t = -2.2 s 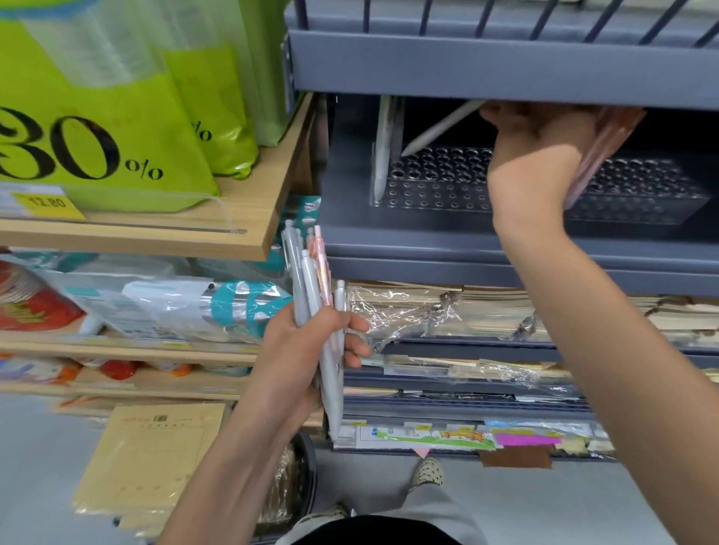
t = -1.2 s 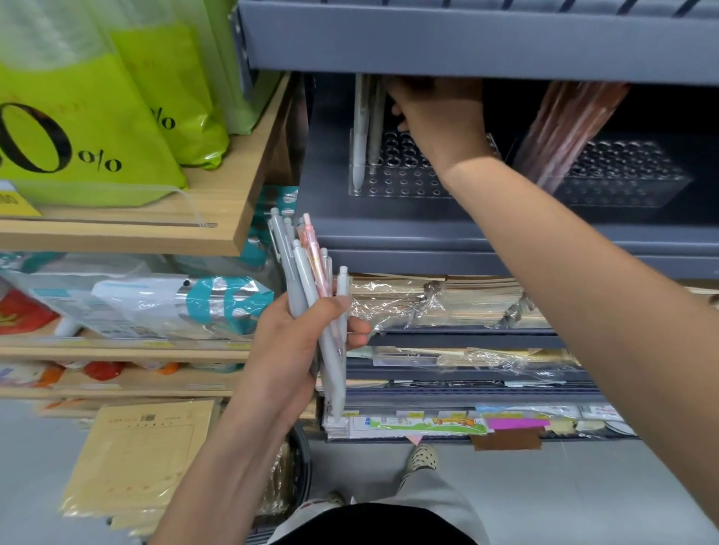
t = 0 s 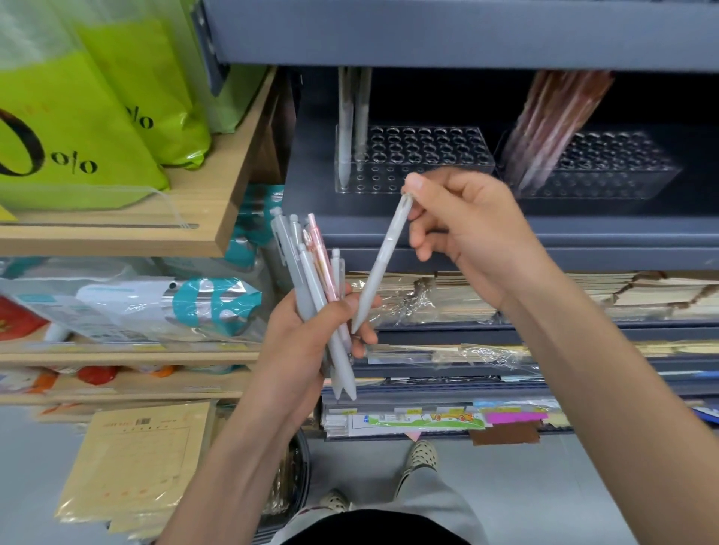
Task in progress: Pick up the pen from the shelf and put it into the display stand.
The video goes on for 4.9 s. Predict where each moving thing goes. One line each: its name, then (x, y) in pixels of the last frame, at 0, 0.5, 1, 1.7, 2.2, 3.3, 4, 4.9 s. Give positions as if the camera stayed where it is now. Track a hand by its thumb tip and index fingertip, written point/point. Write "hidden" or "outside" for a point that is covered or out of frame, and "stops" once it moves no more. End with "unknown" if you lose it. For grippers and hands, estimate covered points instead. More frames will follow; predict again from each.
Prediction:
bunch of grey, white and pink pens: (318, 292) (308, 290) (297, 291) (295, 290) (295, 284) (289, 287) (287, 295) (318, 285)
white pen: (382, 262) (438, 118) (366, 111) (362, 121) (361, 120) (361, 120) hidden hidden
white pen: hidden hidden (327, 285) (329, 288) (341, 289) (401, 105) (363, 124) (364, 126)
pink pen: (321, 261) (308, 260) (297, 260) (297, 260) (302, 252) (300, 259) (304, 269) (348, 285)
left hand: (356, 297)/(351, 290) (341, 290)/(335, 283) (332, 287)/(325, 279) (327, 287)/(330, 280) (334, 282)/(332, 280) (322, 279)/(318, 279) (316, 291)/(322, 285) (342, 277)/(357, 282)
right hand: (409, 181)/(403, 202) (449, 108)/(440, 110) (364, 103)/(370, 103) (366, 113)/(370, 107) (337, 248)/(348, 255) (412, 92)/(417, 96) (362, 112)/(370, 109) (391, 224)/(390, 228)

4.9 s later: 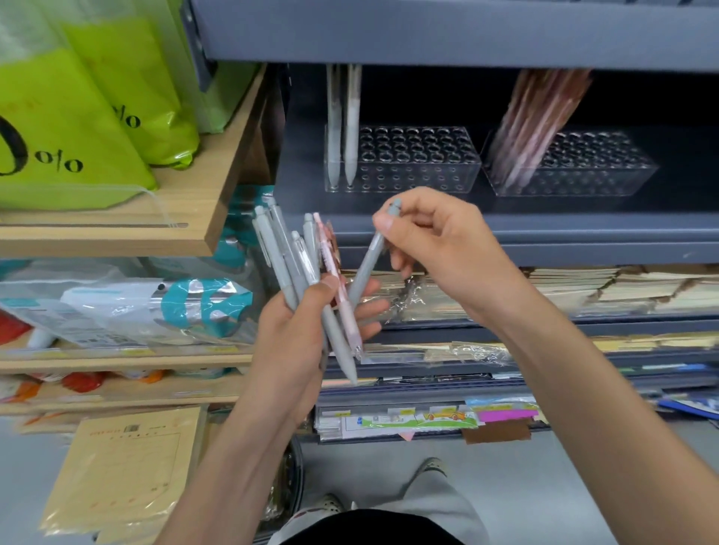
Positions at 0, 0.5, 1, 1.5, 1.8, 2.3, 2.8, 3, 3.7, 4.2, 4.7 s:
bunch of grey, white and pink pens: (308, 283) (313, 276) (299, 287) (289, 287) (308, 281) (395, 267) (481, 285) (483, 290) (456, 292) (390, 282) (301, 290)
grey pen: (373, 255) (440, 104) (366, 116) stops
pink pen: (337, 283) (342, 275) (330, 284) (326, 283) (356, 286) (549, 197) (620, 119) (572, 121) (558, 123) hidden hidden
white pen: hidden hidden hidden hidden hidden (412, 262) (502, 284) (501, 294) (486, 289) (433, 296) (423, 110)
light grey pen: hidden hidden hidden hidden hidden hidden hidden hidden (494, 274) (431, 273) (314, 286)
grey pen: hidden hidden hidden hidden (303, 267) (394, 256) (478, 272) (478, 277) (450, 275) (389, 270) (295, 280)
light grey pen: hidden hidden hidden hidden (289, 272) (380, 261) (462, 278) (467, 286) (431, 282) (375, 274) (283, 283)
left hand: (331, 276)/(347, 280) (336, 265)/(354, 270) (330, 280)/(335, 285) (324, 281)/(332, 285) (353, 284)/(357, 291) (439, 267)/(433, 288) (518, 286)/(510, 310) (512, 289)/(511, 303) (489, 293)/(479, 295) (424, 284)/(439, 286) (319, 285)/(352, 289)
right hand: (379, 222)/(378, 225) (453, 109)/(470, 95) (379, 86)/(383, 96) (392, 93)/(390, 91) (368, 238)/(363, 240) (592, 162)/(590, 166) (640, 113)/(656, 97) (593, 98)/(587, 101) (581, 118)/(577, 95) (449, 244)/(444, 245) (482, 99)/(468, 100)

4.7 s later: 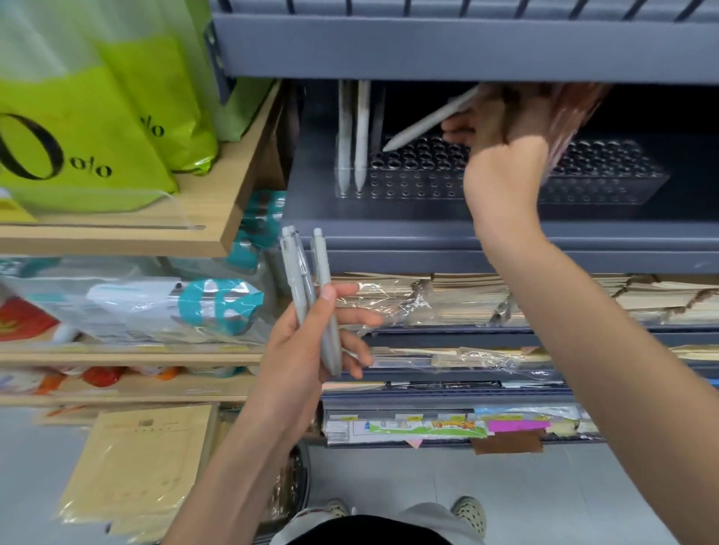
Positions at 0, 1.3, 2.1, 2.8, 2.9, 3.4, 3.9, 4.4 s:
bunch of grey, white and pink pens: (312, 290) (312, 280) (304, 275) (309, 281) (308, 282) (323, 283) hidden hidden
white pen: (433, 119) (380, 120) (380, 120) hidden hidden hidden hidden hidden
light grey pen: (325, 287) (339, 273) (435, 123) (381, 127) (381, 129) (378, 134) stops
grey pen: (307, 281) (309, 269) (317, 279) (325, 277) (327, 275) (346, 273) (366, 272) (376, 239)
light grey pen: (295, 283) (286, 269) (293, 278) (294, 281) (290, 281) (306, 283) (316, 285) (319, 284)
left hand: (329, 286)/(361, 291) (335, 282)/(339, 285) (322, 271)/(348, 293) (327, 285)/(340, 291) (323, 286)/(340, 288) (334, 288)/(357, 278) (358, 299)/(355, 302) (330, 292)/(350, 292)
right hand: (491, 109)/(476, 110) (366, 209)/(371, 226) (483, 105)/(474, 100) (379, 117)/(388, 120) (378, 119)/(387, 119) (381, 128)/(386, 126) (362, 255)/(371, 270) (379, 234)/(371, 226)

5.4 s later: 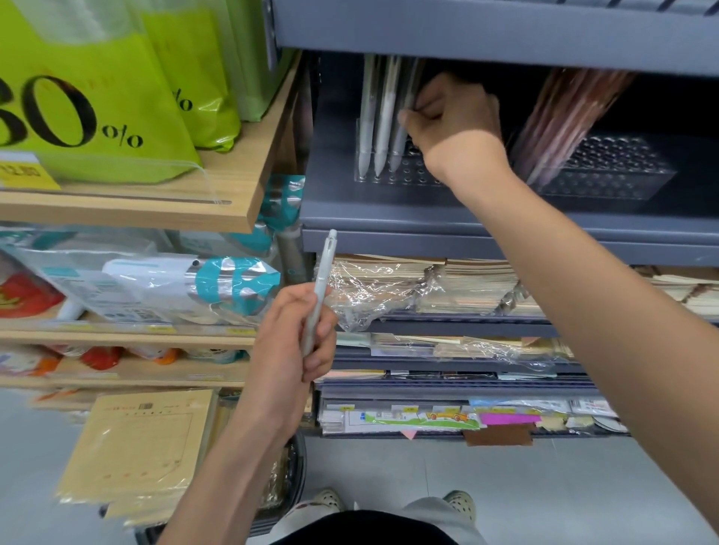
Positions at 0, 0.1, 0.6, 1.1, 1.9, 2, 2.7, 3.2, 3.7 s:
light grey pen: (319, 292) (321, 292) (333, 260) (426, 212) (429, 104) (417, 109) (419, 105) (446, 118) hidden
left hand: (313, 295)/(325, 302) (315, 296)/(326, 301) (325, 276)/(334, 257) (397, 242)/(403, 225) (380, 235)/(371, 202) (381, 235)/(372, 202) (383, 239)/(377, 207) (419, 319)/(435, 318) (434, 513)/(441, 521)
right hand: (401, 109)/(412, 109) (399, 118)/(410, 118) (431, 134)/(424, 128) (420, 211)/(418, 211) (444, 100)/(438, 102) (431, 96)/(433, 84) (435, 100)/(434, 93) (571, 334)/(560, 331) outside

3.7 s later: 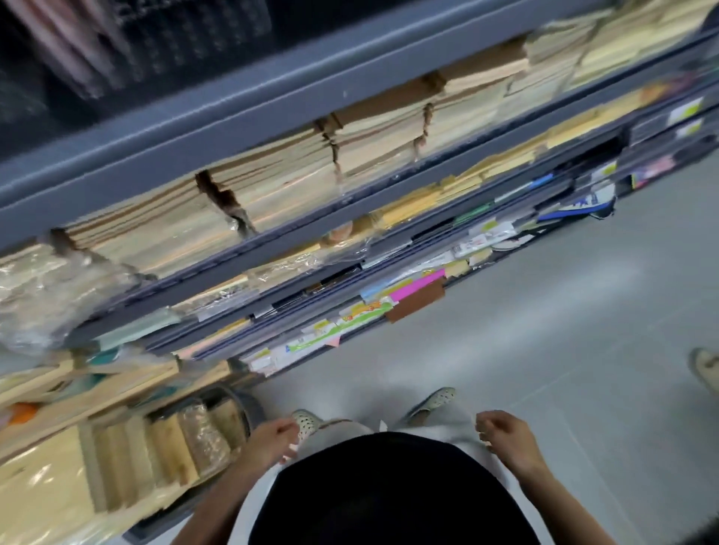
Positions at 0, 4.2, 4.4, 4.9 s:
left hand: (292, 433)/(298, 437) outside outside outside
right hand: (482, 428)/(478, 437) outside outside outside

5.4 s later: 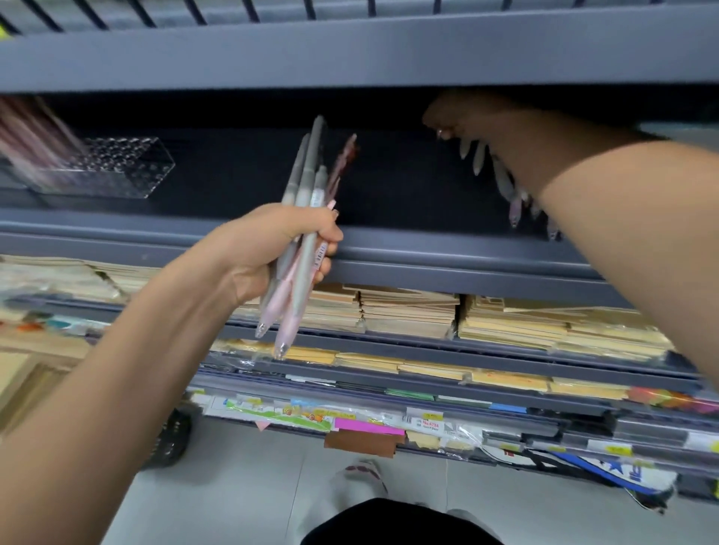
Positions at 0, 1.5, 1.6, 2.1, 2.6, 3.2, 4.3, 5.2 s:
bunch of grey and pink pens: (303, 242) outside outside outside outside outside outside outside
pink pen: (443, 133) outside outside (2, 131) (34, 142) (45, 140) stops
pink pen: hidden outside outside outside outside outside (70, 114) (85, 130)
left hand: (340, 239)/(332, 232) outside outside outside outside outside outside outside
right hand: (433, 122)/(437, 119) outside outside (9, 155)/outside (27, 148)/(39, 150) outside (75, 124)/(70, 114) (61, 113)/(86, 101)

